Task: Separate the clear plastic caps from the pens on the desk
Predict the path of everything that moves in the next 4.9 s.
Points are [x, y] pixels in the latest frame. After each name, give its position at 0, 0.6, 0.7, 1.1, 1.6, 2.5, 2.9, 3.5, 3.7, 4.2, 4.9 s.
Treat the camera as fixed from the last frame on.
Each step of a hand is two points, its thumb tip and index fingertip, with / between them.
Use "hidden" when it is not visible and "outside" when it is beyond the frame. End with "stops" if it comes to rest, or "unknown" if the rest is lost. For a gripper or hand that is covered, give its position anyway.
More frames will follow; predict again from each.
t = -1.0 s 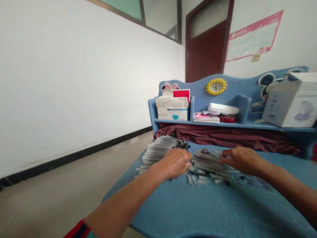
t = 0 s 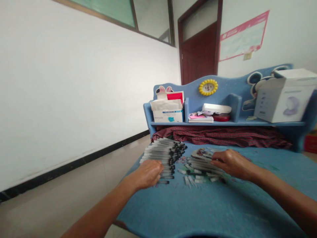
translucent gray pen: [159, 177] [208, 152] [209, 152] [206, 155] [206, 155] [204, 154] [206, 155] [204, 157] [204, 157] [203, 155] [182, 147]
left hand: [156, 175]/[158, 178] [201, 158]/[202, 157] [203, 157]/[202, 156] [201, 159]/[200, 160] [200, 158]/[199, 159] [199, 157]/[197, 158] [200, 158]/[197, 161] [197, 162]/[196, 160] [198, 160]/[196, 163] [196, 157]/[194, 163] [182, 149]/[177, 153]
right hand: [213, 161]/[215, 166] [211, 150]/[219, 163] [213, 150]/[221, 162] [210, 154]/[214, 161] [210, 154]/[215, 161] [210, 153]/[212, 158] [210, 156]/[214, 159] [211, 157]/[214, 158] [211, 158]/[214, 158] [211, 156]/[211, 155] [223, 146]/[226, 151]

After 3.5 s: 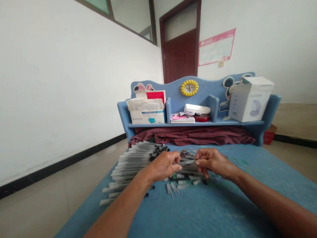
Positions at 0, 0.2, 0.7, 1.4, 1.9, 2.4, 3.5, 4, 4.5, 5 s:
translucent gray pen: [187, 162] [187, 162] [186, 160] [163, 153] [184, 160] [187, 157] [227, 165] [192, 159] hidden hidden
translucent gray pen: hidden hidden hidden hidden hidden hidden hidden hidden [142, 190] [190, 151]
thin pen refill: hidden hidden hidden [199, 148] [194, 154] hidden hidden hidden hidden hidden
left hand: [180, 169]/[179, 167] [181, 167]/[179, 170] [179, 164]/[177, 170] [164, 155]/[159, 160] [179, 163]/[176, 169] [180, 160]/[177, 165] unknown
right hand: [194, 162]/[197, 163] [195, 162]/[197, 162] [194, 160]/[194, 159] [205, 148]/[208, 153] [197, 156]/[197, 162] [197, 157]/[201, 162] [237, 167]/[242, 175] [197, 158]/[200, 160] [197, 156]/[200, 161] [194, 149]/[202, 161]

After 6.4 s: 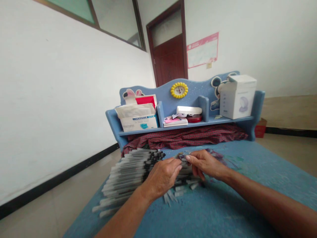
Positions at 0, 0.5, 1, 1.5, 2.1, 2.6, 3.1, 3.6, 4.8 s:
translucent gray pen: [183, 163] [184, 163] [183, 163] [183, 163] [184, 164] [167, 160] [170, 162] [182, 172] [211, 164]
left hand: [180, 167]/[183, 167] [180, 168]/[182, 169] [180, 167]/[183, 168] [181, 168]/[183, 167] [180, 169]/[179, 178] [166, 163]/[166, 170] [167, 163]/[166, 170] [179, 172]/[181, 177] [138, 215]/[129, 232]
right hand: [185, 160]/[191, 167] [184, 162]/[189, 166] [185, 161]/[188, 167] [185, 161]/[191, 168] [189, 164]/[191, 162] [194, 154]/[197, 150] [196, 156]/[196, 154] [185, 173]/[188, 177] [216, 164]/[224, 172]

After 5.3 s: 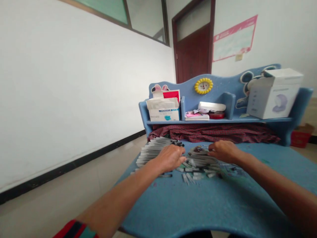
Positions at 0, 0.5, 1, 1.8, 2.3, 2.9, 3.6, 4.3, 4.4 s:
translucent gray pen: hidden [157, 174] [192, 149] [200, 148] stops
left hand: [184, 161]/[181, 161] [152, 180]/[153, 182] [185, 158]/[184, 161] [194, 152]/[196, 155] [194, 151]/[195, 154] [194, 151]/[195, 155] stops
right hand: [209, 152]/[212, 153] [211, 147]/[214, 152] [202, 144]/[208, 156] [206, 145]/[212, 154] [206, 147]/[210, 152] [206, 146]/[209, 150] [207, 145]/[209, 151] [207, 147]/[209, 145] [207, 148]/[209, 146]

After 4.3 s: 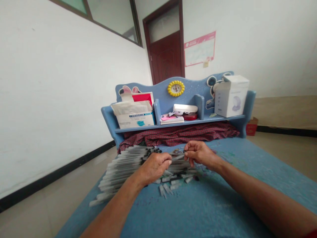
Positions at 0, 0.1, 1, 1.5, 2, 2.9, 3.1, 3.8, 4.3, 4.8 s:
translucent gray pen: [177, 157] [177, 157] [167, 156] [176, 159] [174, 158] [202, 164] [181, 155] hidden hidden hidden
translucent gray pen: hidden hidden hidden hidden hidden hidden hidden [127, 194] [129, 191] [172, 148]
clear plastic pen cap: hidden hidden hidden hidden hidden [136, 185] [164, 165] hidden hidden hidden
left hand: [170, 162]/[171, 167] [170, 163]/[172, 167] [160, 160]/[161, 165] [173, 164]/[174, 168] [166, 158]/[163, 165] [140, 194]/[133, 211] [166, 168]/[162, 172] [121, 201]/[123, 200] [124, 193]/[122, 199] [165, 156]/[166, 158]
right hand: [184, 154]/[186, 151] [184, 155]/[185, 152] [189, 152]/[187, 152] [180, 160]/[178, 157] [186, 156]/[186, 161] [210, 169]/[217, 173] [187, 153]/[191, 155] [182, 155]/[189, 159] [176, 165]/[184, 171] [179, 145]/[185, 155]

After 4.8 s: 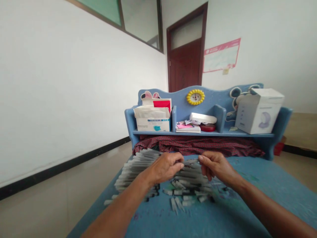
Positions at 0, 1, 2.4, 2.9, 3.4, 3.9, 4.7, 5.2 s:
translucent gray pen: [190, 159] [187, 167] [185, 169] [185, 170] [175, 167] [172, 161] [188, 169] [233, 185]
left hand: [182, 166]/[182, 169] [180, 170]/[180, 174] [178, 171]/[177, 178] [178, 172]/[177, 177] [175, 167]/[173, 172] [169, 163]/[167, 169] [181, 171]/[173, 183] [155, 198]/[154, 202]
right hand: [197, 157]/[203, 169] [194, 161]/[199, 170] [196, 168]/[197, 166] [196, 170]/[193, 166] [200, 161]/[202, 165] [203, 167]/[203, 168] [200, 172]/[204, 179] [240, 193]/[245, 202]

